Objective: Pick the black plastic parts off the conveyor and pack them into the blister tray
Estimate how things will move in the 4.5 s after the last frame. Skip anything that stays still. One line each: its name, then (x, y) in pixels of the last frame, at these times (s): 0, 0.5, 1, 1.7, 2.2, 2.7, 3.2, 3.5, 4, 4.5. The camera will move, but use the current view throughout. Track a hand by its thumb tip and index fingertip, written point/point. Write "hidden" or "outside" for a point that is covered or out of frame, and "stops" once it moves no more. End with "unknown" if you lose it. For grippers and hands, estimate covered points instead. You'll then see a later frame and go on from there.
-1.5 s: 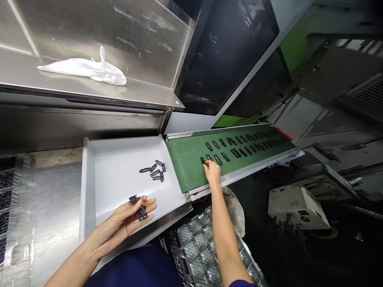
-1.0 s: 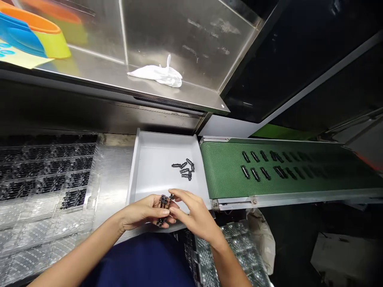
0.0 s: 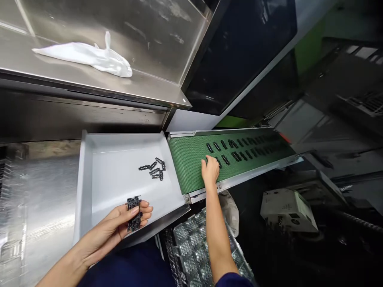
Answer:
first stack of black plastic parts: (133, 214) (126, 225) (102, 233) (95, 207) (83, 203) (85, 207) (72, 217) (83, 230) (75, 235) (84, 228)
black plastic part: (218, 163) (133, 225) hidden hidden hidden hidden hidden hidden hidden hidden
black plastic part: hidden hidden hidden hidden hidden (127, 204) (137, 200) (105, 223) (107, 220) hidden
left hand: (141, 210)/(146, 206) (135, 221)/(137, 220) (107, 223)/(116, 219) (104, 199)/(111, 196) (93, 197)/(99, 193) (97, 200)/(100, 194) (86, 207)/(88, 202) (96, 225)/(105, 217) (89, 228)/(101, 219) (89, 222)/(103, 213)
right hand: (198, 158)/(199, 156) (140, 223)/(130, 226) (106, 261)/(113, 197) (136, 168)/(139, 167) (99, 200)/(95, 195) (129, 188)/(127, 185) (128, 196)/(131, 194) (101, 217)/(105, 207) (93, 248)/(97, 205) (84, 262)/(92, 206)

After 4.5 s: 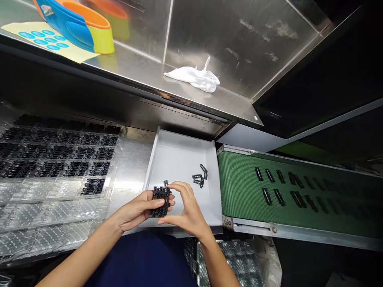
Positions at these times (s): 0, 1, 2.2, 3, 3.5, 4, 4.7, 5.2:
first stack of black plastic parts: (160, 202) (137, 183) (169, 221) (168, 216) (172, 218) (181, 210) (163, 203) (93, 229)
black plastic part: (166, 183) (165, 185) (179, 220) hidden hidden hidden hidden hidden
left hand: (166, 200)/(171, 196) (145, 181)/(148, 178) (177, 215)/(178, 212) (179, 221)/(181, 209) (182, 223)/(181, 218) (188, 218)/(187, 209) (172, 198)/(174, 191) (116, 219)/(129, 204)
right hand: (156, 228)/(168, 187) (166, 189)/(167, 185) (168, 241)/(188, 196) (168, 251)/(179, 192) (179, 213)/(176, 208) (219, 178)/(216, 178) (183, 206)/(174, 197) (115, 248)/(114, 200)

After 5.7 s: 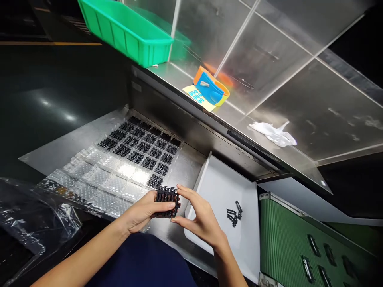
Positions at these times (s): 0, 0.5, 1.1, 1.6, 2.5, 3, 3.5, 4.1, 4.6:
first stack of black plastic parts: (167, 203) (138, 193) (123, 201) (142, 176) (144, 174) stops
second stack of black plastic parts: hidden hidden hidden hidden hidden hidden (270, 235) (240, 220) (237, 230)
left hand: (177, 204)/(178, 199) (147, 197)/(153, 190) (133, 208)/(138, 199) (116, 187)/(114, 179) (128, 199)/(131, 191) (242, 247)/(252, 234) (274, 230)/(276, 233) (247, 221)/(241, 214) (239, 227)/(237, 225)
right hand: (172, 223)/(176, 191) (142, 215)/(150, 178) (129, 201)/(121, 201) (139, 181)/(143, 172) (171, 186)/(185, 175) (296, 256)/(296, 253) (315, 234)/(315, 236) (248, 229)/(241, 221) (230, 251)/(247, 220)

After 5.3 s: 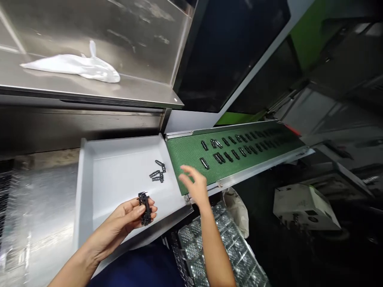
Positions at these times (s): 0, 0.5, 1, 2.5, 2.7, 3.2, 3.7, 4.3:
second stack of black plastic parts: (145, 208) (119, 221) (54, 274) (89, 225) (75, 231) (77, 242) (105, 214) (81, 220)
black plastic part: (205, 163) (154, 205) (66, 252) hidden hidden hidden hidden hidden
black plastic part: hidden hidden hidden (148, 176) (115, 200) (84, 238) hidden hidden
black plastic part: (205, 145) (205, 145) (205, 145) (205, 145) (205, 145) (205, 145) (197, 146) (112, 207)
left hand: (147, 205)/(153, 203) (122, 221)/(131, 215) outside/(73, 260) (95, 218)/(104, 213) (81, 224)/(92, 218) (82, 237)/(99, 222) (111, 209)/(120, 204) (93, 213)/(104, 204)
right hand: (180, 176)/(182, 168) (161, 200)/(158, 202) (75, 281)/(61, 248) (143, 178)/(147, 172) (114, 213)/(117, 181) (90, 260)/(80, 215) (187, 147)/(189, 144) (97, 223)/(96, 212)

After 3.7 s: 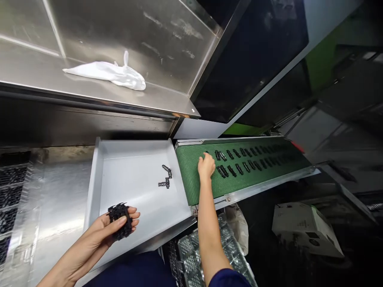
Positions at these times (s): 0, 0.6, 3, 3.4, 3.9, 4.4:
second stack of black plastic parts: (120, 221) (101, 227) (66, 286) outside outside outside
black plastic part: (206, 155) (129, 210) hidden hidden hidden hidden
left hand: (127, 216)/(133, 211) (113, 222)/(121, 211) outside/(82, 271) outside/(100, 265) outside/(99, 268) outside/(107, 261)
right hand: (198, 157)/(199, 153) (118, 233)/(115, 220) (64, 284)/(76, 226) outside/(98, 246) outside/(89, 262) outside/(95, 260)

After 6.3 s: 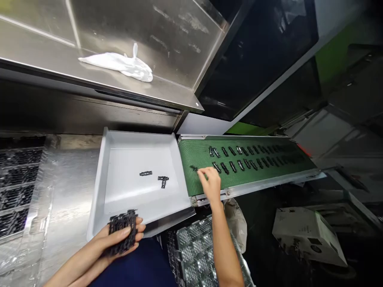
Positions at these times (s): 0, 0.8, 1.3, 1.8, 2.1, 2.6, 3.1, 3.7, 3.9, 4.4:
second stack of black plastic parts: hidden (106, 232) (84, 239) (29, 251) outside outside outside stops
black plastic part: (163, 180) (163, 180) (163, 180) (163, 180) (163, 180) (163, 180) (163, 180) (162, 178) (163, 179) (141, 200)
right hand: (199, 173)/(196, 175) (113, 254)/(109, 204) (81, 277)/(78, 206) outside outside outside outside (150, 175)/(154, 171) (159, 178)/(162, 176) (138, 197)/(130, 202)

